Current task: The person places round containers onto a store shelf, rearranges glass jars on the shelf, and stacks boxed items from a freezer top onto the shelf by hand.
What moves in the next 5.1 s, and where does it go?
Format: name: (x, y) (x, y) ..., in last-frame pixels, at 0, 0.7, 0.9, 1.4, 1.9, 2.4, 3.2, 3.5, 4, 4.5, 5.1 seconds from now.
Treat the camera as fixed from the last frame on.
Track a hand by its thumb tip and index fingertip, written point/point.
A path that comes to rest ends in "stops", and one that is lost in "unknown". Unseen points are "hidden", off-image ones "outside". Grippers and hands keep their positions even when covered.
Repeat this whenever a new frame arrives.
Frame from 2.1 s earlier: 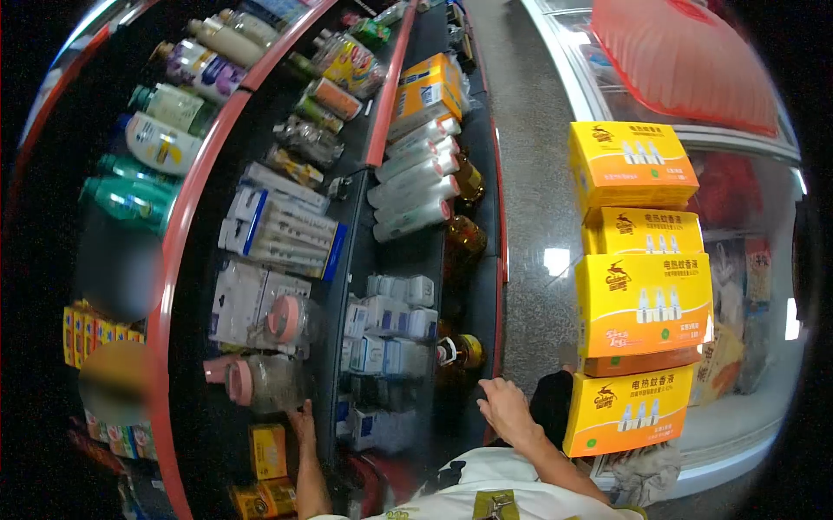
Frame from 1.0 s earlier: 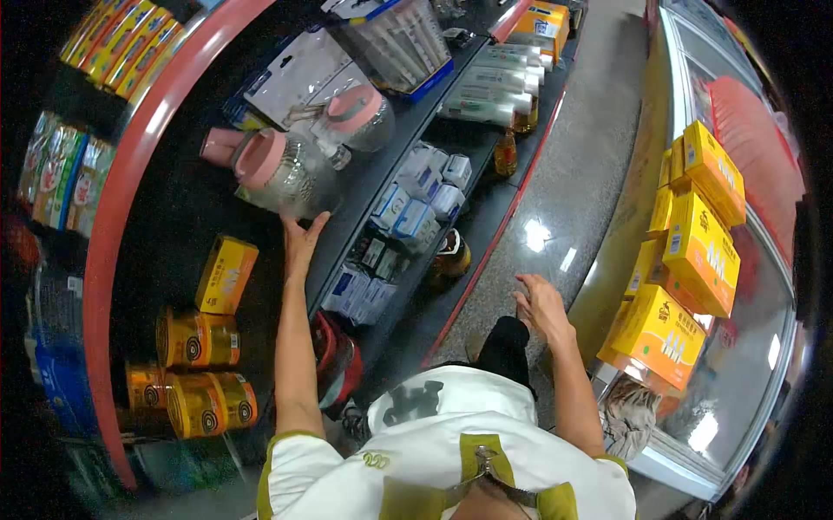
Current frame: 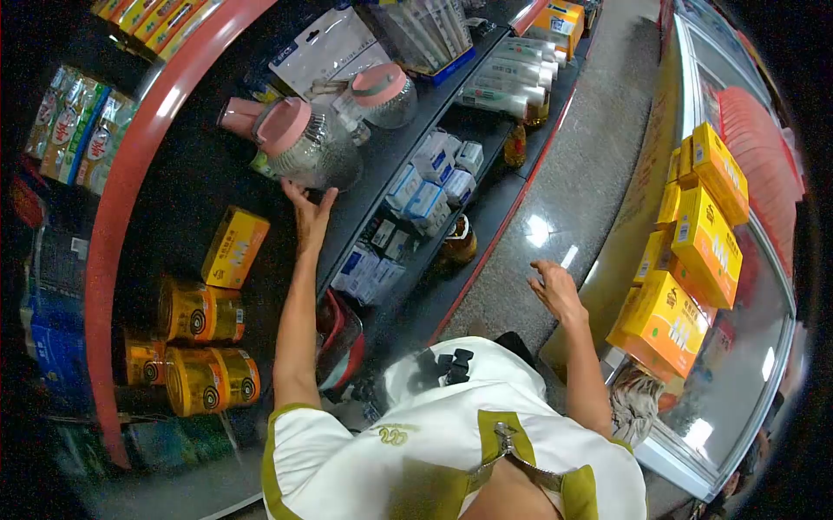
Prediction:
large glass jar with pink lid: (310, 144) (306, 145) (304, 146) (295, 145) (448, 152) (543, 148) (446, 92) stops
left hand: (333, 188)/(283, 172) (313, 131)/(280, 102) (316, 135)/(283, 106) (308, 137)/(256, 120) (456, 187)/(389, 113) (550, 161)/(528, 124) (458, 98)/(434, 84) (456, 94)/(435, 83) (456, 100)/(424, 91) (479, 103)/(461, 63) (395, 80)/(352, 69)
right hand: (531, 280)/(535, 264) (533, 282)/(536, 266) (532, 284)/(534, 267) (530, 284)/(534, 268) (530, 281)/(530, 265) (532, 281)/(538, 264) (536, 293)/(542, 282) (534, 308)/(541, 296) (533, 288)/(538, 276) (516, 290)/(521, 272) (522, 288)/(526, 278)

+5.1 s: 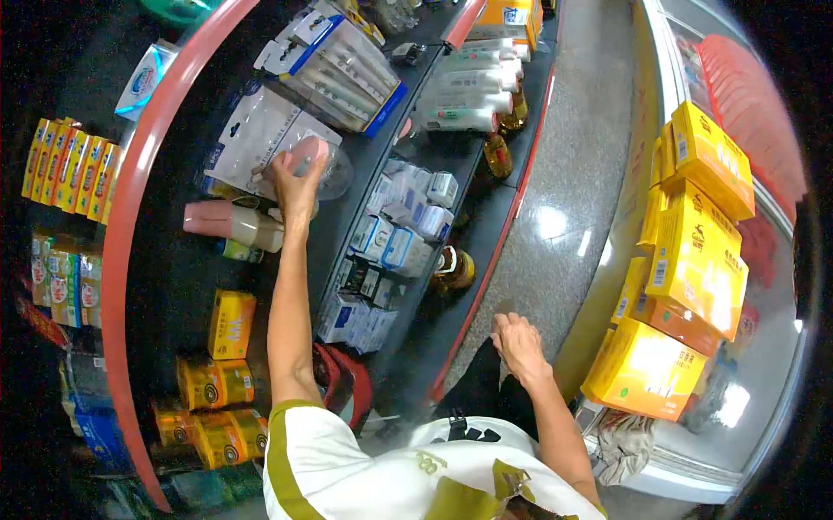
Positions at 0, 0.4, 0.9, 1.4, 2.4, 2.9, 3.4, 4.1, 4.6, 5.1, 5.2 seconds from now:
small glass jar with pink lid: (319, 166) (366, 169) (467, 151) (442, 149) (435, 153) stops
yellow mosquito repellent box: (648, 370) (648, 370) (648, 370) (648, 370) (648, 370) (648, 370) (656, 373) (606, 392) (403, 345) (253, 339) (246, 339)
left hand: (323, 155)/(284, 150) (390, 188)/(331, 154) (479, 161)/(457, 134) (454, 152)/(429, 137) (474, 173)/(444, 151) (555, 316)/(553, 295) (614, 382)/(608, 344) (545, 423)/(545, 358) (382, 383)/(353, 355) (260, 358)/(246, 352) (252, 359)/(240, 357)
right hand: (496, 336)/(501, 325) (501, 334)/(506, 320) (531, 335)/(538, 313) (530, 344)/(536, 329) (532, 370)/(540, 351) (593, 471)/(599, 456) (684, 418)/(694, 394) (627, 437)/(666, 413) (463, 366)/(467, 333) (281, 330)/(262, 303) (275, 327)/(257, 300)

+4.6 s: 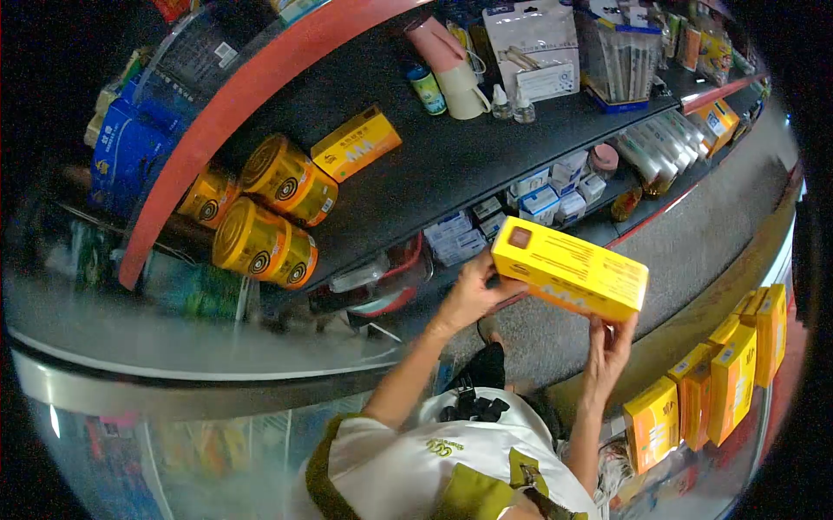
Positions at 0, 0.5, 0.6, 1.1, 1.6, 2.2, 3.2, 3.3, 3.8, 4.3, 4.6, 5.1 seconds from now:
yellow mosquito repellent box: (569, 270) (398, 166) (382, 162) (368, 165) (365, 166) (362, 163) (361, 156) stops
yellow mosquito repellent box: (652, 424) (652, 424) (652, 424) (652, 424) (652, 424) (652, 424) (652, 424) (652, 424) (652, 424) (654, 428) (655, 432) (641, 326)
left hand: (523, 289)/(517, 247) (385, 186)/(363, 173) (367, 183)/(349, 174) (352, 184)/(336, 181) (348, 189)/(328, 188) (355, 192)/(332, 187) (337, 190)/(323, 184) (336, 182)/(325, 178) (521, 228)/(509, 218) (643, 417)/(648, 391) (625, 418)/(644, 389) (601, 323)/(604, 273)
right hand: (596, 320)/(619, 297) (444, 178)/(451, 142) (427, 171)/(431, 137) (404, 158)/(404, 129) (393, 160)/(400, 130) (394, 160)/(403, 130) (478, 252)/(494, 213) (519, 283)/(539, 246) (651, 452)/(660, 439) (645, 460)/(653, 458) (649, 469)/(662, 463) (640, 387)/(670, 372)

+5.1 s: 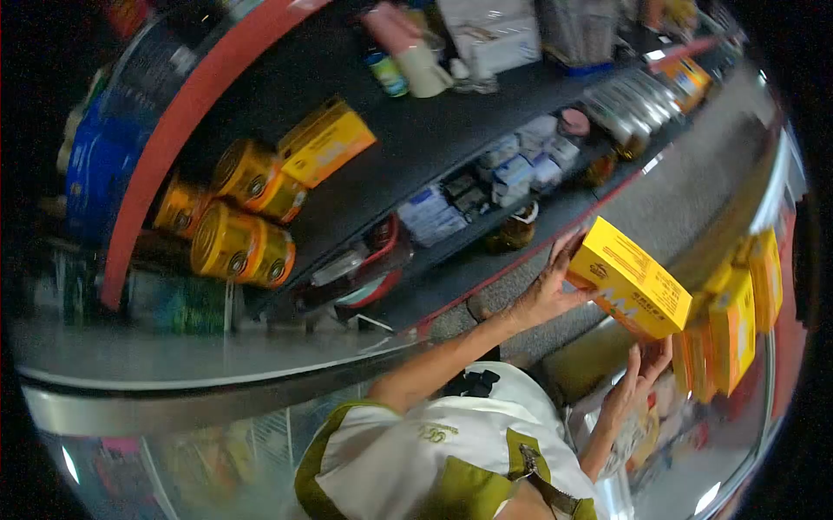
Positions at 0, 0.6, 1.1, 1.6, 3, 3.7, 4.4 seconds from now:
yellow mosquito repellent box: (629, 281) (354, 169) (328, 160) stops
yellow mosquito repellent box: (734, 328) (734, 328) (734, 328) (734, 328) (734, 328) (731, 336) (657, 232)
left hand: (587, 283)/(583, 231) (347, 189)/(320, 181) (326, 182)/(305, 181) (326, 181)/(298, 182) (485, 193)/(463, 164) (726, 320)/(721, 293) (607, 241)/(602, 199)
right hand: (637, 345)/(666, 327) (406, 194)/(411, 145) (370, 169)/(370, 131) (370, 171)/(367, 129) (614, 314)/(648, 281) (728, 391)/(730, 377) (679, 303)/(700, 283)

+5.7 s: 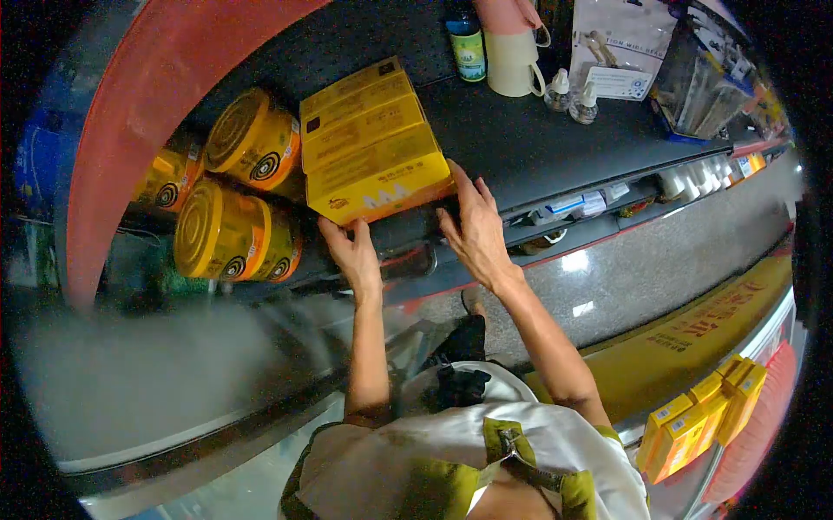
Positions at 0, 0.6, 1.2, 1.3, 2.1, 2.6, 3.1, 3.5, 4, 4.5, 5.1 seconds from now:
yellow mosquito repellent box: (674, 439) (674, 439) (674, 439) (674, 439) (673, 455) (696, 410) (594, 181) (372, 78) hidden hidden (340, 72)
left hand: (359, 217)/(336, 201) (354, 218)/(307, 208) (618, 374)/(625, 327) (632, 402)/(649, 363) (670, 441)/(683, 415) (669, 406)/(687, 360) (512, 197)/(506, 168) (331, 104)/(317, 94) (336, 83)/(310, 74) (391, 135)/(350, 88) (354, 222)/(313, 182)
right hand: (445, 209)/(454, 163) (464, 237)/(486, 183) (622, 399)/(669, 379) (643, 429)/(680, 415) (652, 486)/(658, 479) (672, 453)/(688, 441) (633, 269)/(664, 230) (443, 99)/(446, 46) (409, 80)/(403, 60) (407, 79)/(399, 59) (454, 200)/(447, 145)

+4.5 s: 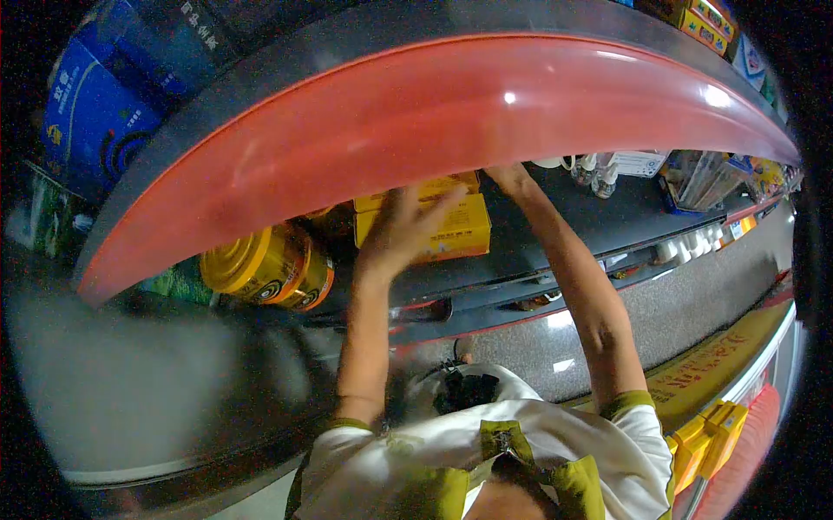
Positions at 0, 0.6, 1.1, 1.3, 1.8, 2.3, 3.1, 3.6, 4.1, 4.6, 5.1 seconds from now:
yellow mosquito repellent box: (645, 475) (645, 475) (645, 475) (645, 475) (645, 475) (646, 464) (657, 412) (601, 295) (467, 146) (419, 165) hidden
left hand: (467, 197)/(428, 142) (396, 265)/(358, 219) (406, 252)/(387, 224) (399, 249)/(346, 220) (603, 351)/(604, 302) (646, 471)/(649, 437) (641, 419)/(657, 377) (556, 315)/(555, 260) (342, 241)/(334, 217) (350, 247)/(354, 229) (350, 247)/(358, 227)
right hand: (459, 137)/(453, 117) (490, 257)/(489, 207) (470, 240)/(484, 193) (490, 272)/(516, 225) (647, 406)/(683, 386) (644, 495)/(648, 496) (654, 460)/(669, 448) (631, 365)/(658, 320) (531, 169)/(547, 115) (464, 149)/(467, 125) (461, 142)/(466, 117)

